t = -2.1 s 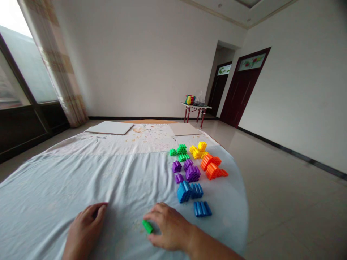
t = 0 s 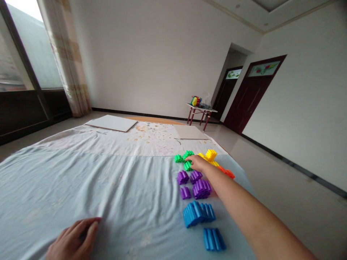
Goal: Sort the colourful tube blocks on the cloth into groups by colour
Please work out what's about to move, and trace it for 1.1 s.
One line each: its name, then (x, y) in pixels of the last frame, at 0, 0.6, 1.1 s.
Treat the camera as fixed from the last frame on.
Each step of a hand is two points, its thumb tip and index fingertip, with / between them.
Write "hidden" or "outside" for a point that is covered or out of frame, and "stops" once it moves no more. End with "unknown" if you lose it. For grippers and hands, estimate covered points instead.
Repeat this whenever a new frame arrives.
right hand: (194, 166)/(185, 162) (186, 194)/(182, 186) (190, 197)/(186, 191)

